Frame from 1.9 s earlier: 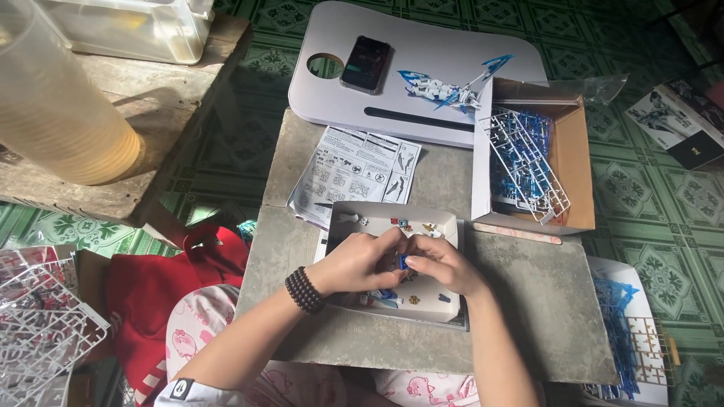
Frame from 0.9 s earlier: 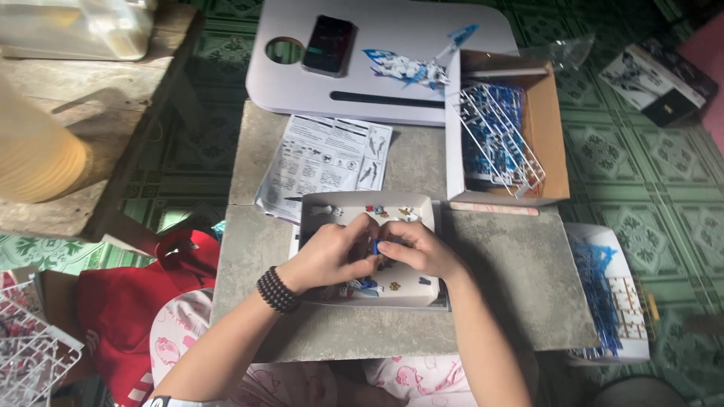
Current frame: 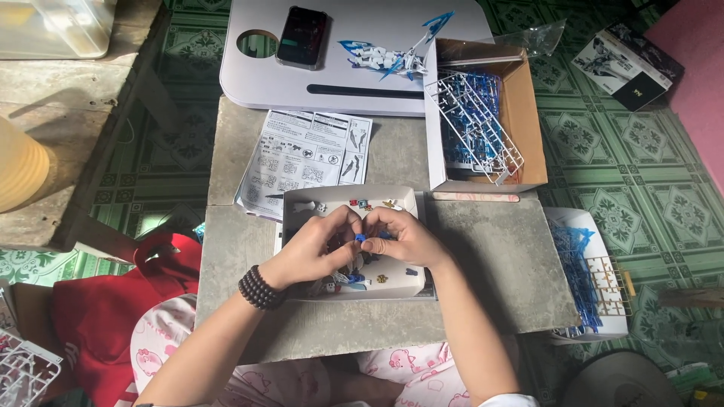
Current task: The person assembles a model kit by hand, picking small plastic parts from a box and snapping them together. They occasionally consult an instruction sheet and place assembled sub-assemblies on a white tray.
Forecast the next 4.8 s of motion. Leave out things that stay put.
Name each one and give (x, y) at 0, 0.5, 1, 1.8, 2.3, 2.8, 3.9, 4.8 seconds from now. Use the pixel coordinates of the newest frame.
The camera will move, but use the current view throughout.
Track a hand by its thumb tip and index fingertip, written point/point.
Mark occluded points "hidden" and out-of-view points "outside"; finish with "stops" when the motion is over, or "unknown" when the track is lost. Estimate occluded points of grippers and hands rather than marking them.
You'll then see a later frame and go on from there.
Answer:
right hand: (361, 246)/(363, 236) (359, 249)/(359, 239) (363, 241)/(358, 228) (364, 236)/(360, 231) (362, 238)/(360, 236) (364, 236)/(360, 231) (368, 235)/(368, 236) (370, 231)/(367, 229)

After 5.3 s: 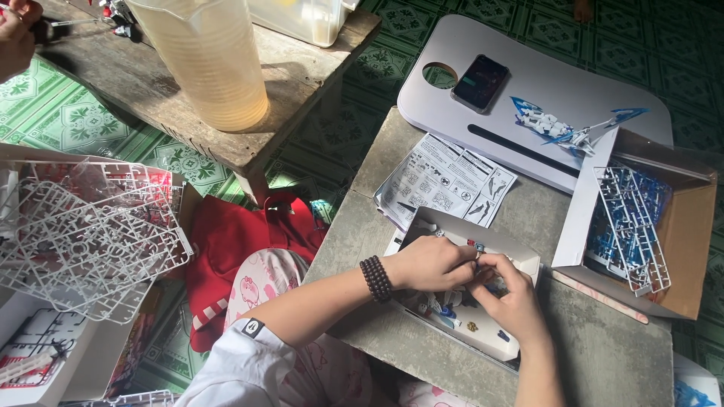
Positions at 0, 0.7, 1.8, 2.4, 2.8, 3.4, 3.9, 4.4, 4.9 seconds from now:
small blue plastic model part: hidden hidden hidden hidden hidden (482, 264) (488, 263) (494, 262) (500, 261)
left hand: (471, 267)/(460, 268) (465, 274)/(457, 272) (469, 272)/(457, 275) (470, 261)/(459, 261) (474, 269)/(459, 268) (477, 271)/(464, 266) (480, 268)/(459, 272) (482, 271)/(461, 274) (452, 264)/(459, 249)
right hand: (472, 287)/(476, 264) (471, 290)/(472, 267) (471, 288)/(472, 271) (512, 286)/(503, 282) (500, 285)/(487, 276) (476, 282)/(480, 262) (472, 281)/(477, 271) (473, 280)/(479, 277) (492, 267)/(493, 249)

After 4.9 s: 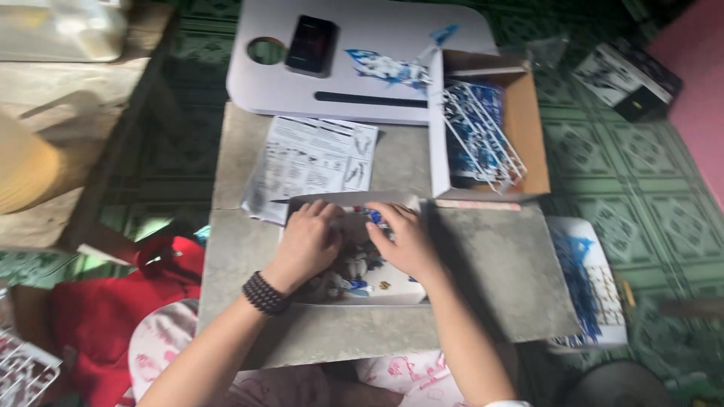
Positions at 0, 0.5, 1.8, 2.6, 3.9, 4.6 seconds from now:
left hand: (339, 237)/(340, 220) (332, 230)/(345, 219) (350, 232)/(352, 202) (342, 230)/(346, 213) stops
right hand: (370, 225)/(364, 208) (369, 224)/(360, 209) (356, 234)/(354, 217) (365, 233)/(360, 215) stops

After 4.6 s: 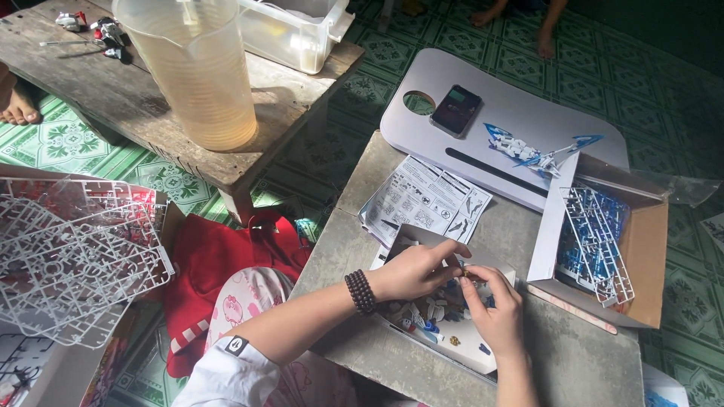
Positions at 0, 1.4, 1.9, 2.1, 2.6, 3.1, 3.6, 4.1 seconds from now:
left hand: (455, 273)/(466, 257) (454, 275)/(463, 262) (459, 273)/(464, 261) (458, 277)/(464, 269) (457, 277)/(466, 267) (459, 285)/(468, 264) (455, 276)/(466, 259) (426, 276)/(444, 270)
right hand: (464, 283)/(468, 269) (464, 285)/(467, 269) (461, 289)/(468, 270) (458, 290)/(467, 274) (459, 291)/(465, 277) (467, 277)/(466, 270) (482, 270)/(479, 265) (486, 267)/(482, 269)

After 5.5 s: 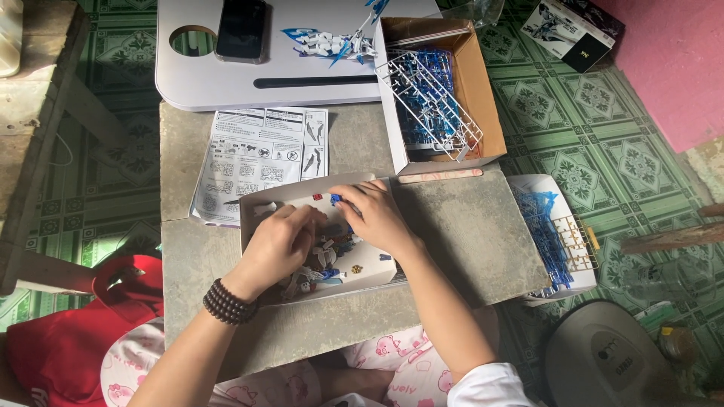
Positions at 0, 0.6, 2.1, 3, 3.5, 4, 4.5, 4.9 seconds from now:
small blue plastic model part: (336, 199) (325, 212) stops
left hand: (306, 233)/(319, 228) (305, 243)/(332, 235) (320, 222)/(319, 219) (314, 226)/(317, 223) (313, 230)/(316, 224) (316, 228)/(319, 217) stops
right hand: (338, 204)/(329, 192) (338, 205)/(331, 196) (331, 217)/(325, 216) (329, 217)/(326, 218) (326, 219)/(324, 224) (328, 218)/(322, 219) stops

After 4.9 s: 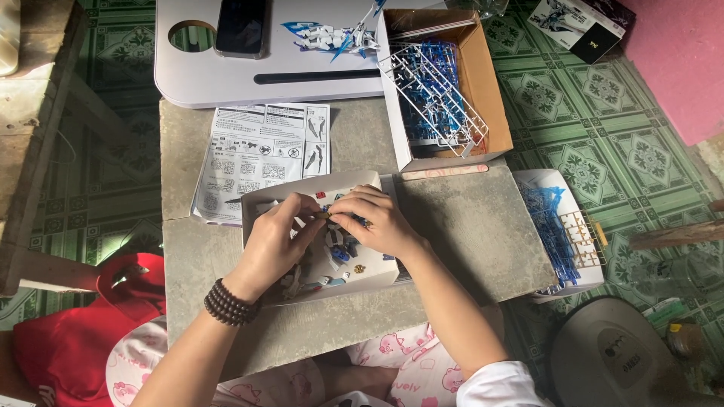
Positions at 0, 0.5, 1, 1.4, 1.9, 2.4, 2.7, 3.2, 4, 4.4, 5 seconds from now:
left hand: (318, 223)/(316, 210) (317, 225)/(317, 213) (320, 223)/(323, 221) (321, 225)/(321, 223) (320, 223)/(318, 223) (321, 223)/(322, 221) (321, 220)/(319, 223) (320, 224)/(319, 224) (314, 221)/(315, 212) (313, 221)/(317, 215) (317, 223)/(318, 221)
right hand: (333, 214)/(328, 212) (333, 213)/(327, 211) (330, 219)/(333, 223) (330, 220)/(338, 227) (328, 220)/(342, 229) (330, 218)/(339, 228) (332, 217)/(340, 229) (331, 219)/(340, 231) (339, 205)/(344, 223) stops

